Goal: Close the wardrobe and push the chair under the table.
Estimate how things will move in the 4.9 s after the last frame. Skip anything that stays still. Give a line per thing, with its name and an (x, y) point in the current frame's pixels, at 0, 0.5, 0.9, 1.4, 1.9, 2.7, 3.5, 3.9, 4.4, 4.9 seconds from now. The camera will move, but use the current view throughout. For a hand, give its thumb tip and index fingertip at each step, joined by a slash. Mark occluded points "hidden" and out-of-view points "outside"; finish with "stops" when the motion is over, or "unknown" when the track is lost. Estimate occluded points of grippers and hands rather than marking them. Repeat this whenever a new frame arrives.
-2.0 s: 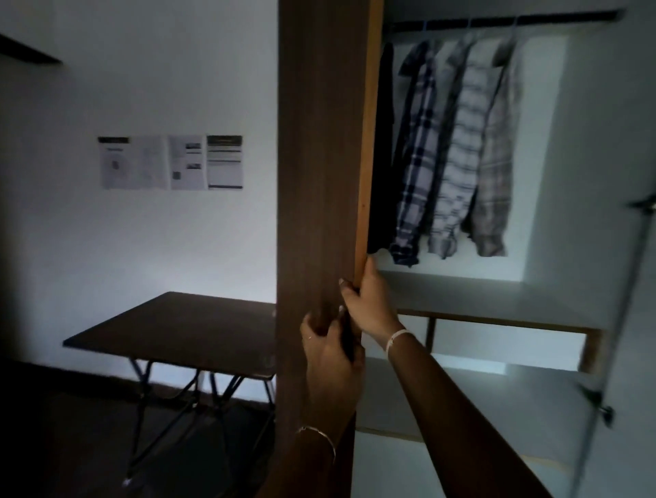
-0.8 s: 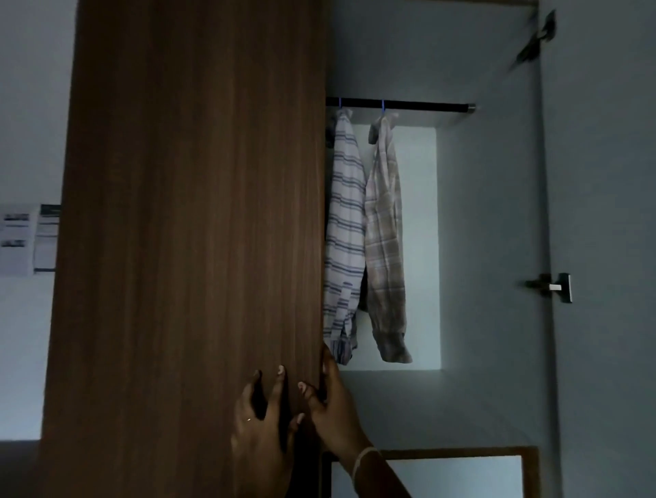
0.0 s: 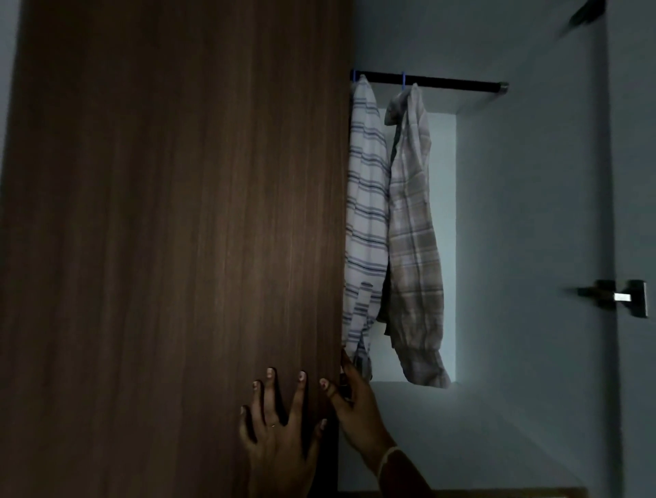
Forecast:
brown wooden wardrobe door with padlock: (174, 287) (170, 297) (175, 336) (174, 353) (175, 400) stops
brown wooden wardrobe door with keyhole: (636, 257) (636, 257) (636, 257) (636, 257) (636, 257) (636, 257) outside outside (616, 387) (506, 338)
left hand: (322, 415)/(300, 376) (326, 417)/(301, 362) (321, 429)/(303, 360) (319, 434)/(303, 365) (436, 496)/(415, 435) unknown
right hand: (322, 380)/(332, 347) (320, 374)/(330, 343) (313, 398)/(319, 354) (316, 407)/(319, 357) (452, 495)/(453, 438) unknown

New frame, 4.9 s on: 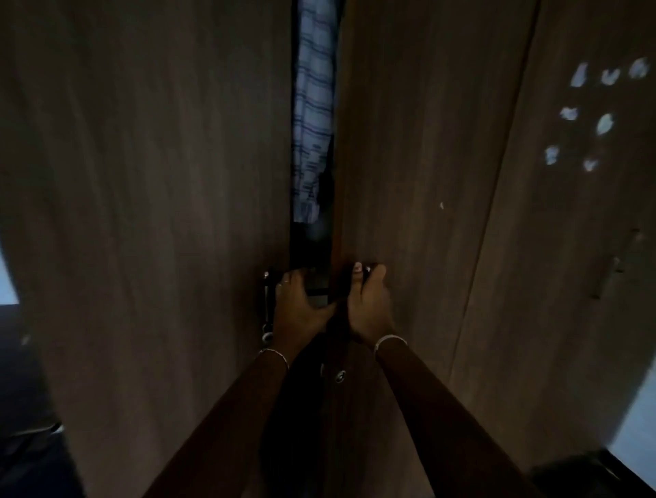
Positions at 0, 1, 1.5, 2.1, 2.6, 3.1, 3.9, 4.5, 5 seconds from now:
brown wooden wardrobe door with keyhole: (415, 195) (400, 195) (389, 202) (388, 207) (388, 208) (389, 207) (394, 216) (395, 221) (393, 223)
left hand: (346, 297)/(316, 276) (269, 268)/(265, 271) (266, 266)/(273, 274) (284, 264)/(282, 271) (292, 271)/(279, 271) (287, 274)/(275, 275) (273, 265)/(280, 278) (274, 265)/(275, 281) (255, 305)/(250, 304)
right hand: (357, 264)/(360, 274) (316, 242)/(308, 258) (311, 257)/(302, 272) (309, 255)/(296, 265) (308, 256)/(297, 265) (308, 254)/(295, 263) (310, 257)/(301, 270) (309, 257)/(298, 271) (305, 300)/(314, 290)

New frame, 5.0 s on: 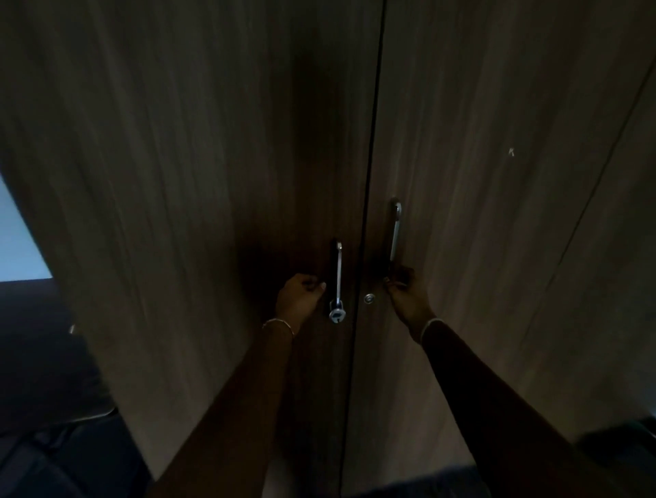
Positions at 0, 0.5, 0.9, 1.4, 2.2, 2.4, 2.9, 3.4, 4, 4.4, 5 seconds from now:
left hand: (325, 287)/(316, 285) (258, 387)/(252, 374) outside unknown
right hand: (384, 281)/(391, 269) (335, 394)/(331, 370) outside unknown

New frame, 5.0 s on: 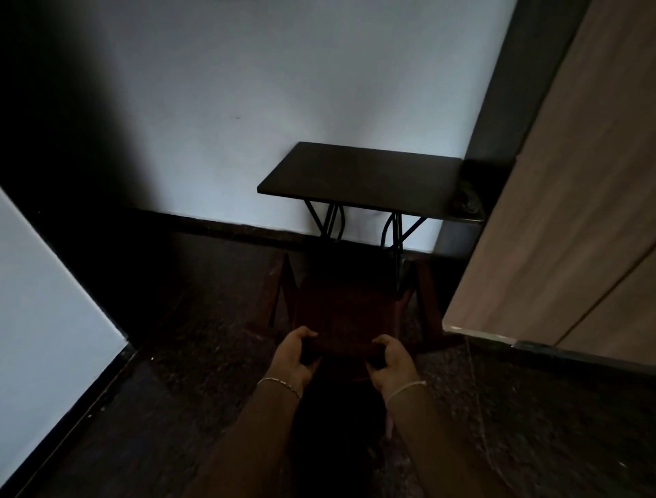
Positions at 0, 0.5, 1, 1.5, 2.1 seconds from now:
red plastic armchair: (345, 320) (342, 284) (339, 262) (337, 259) (335, 254)
left hand: (320, 337)/(323, 332) (316, 288)/(318, 287) (314, 263)/(315, 264) (314, 262)/(312, 267) (332, 270)/(335, 258)
right hand: (368, 341)/(372, 337) (358, 295)/(360, 294) (354, 272)/(354, 273) (358, 266)/(365, 279) (339, 271)/(349, 261)

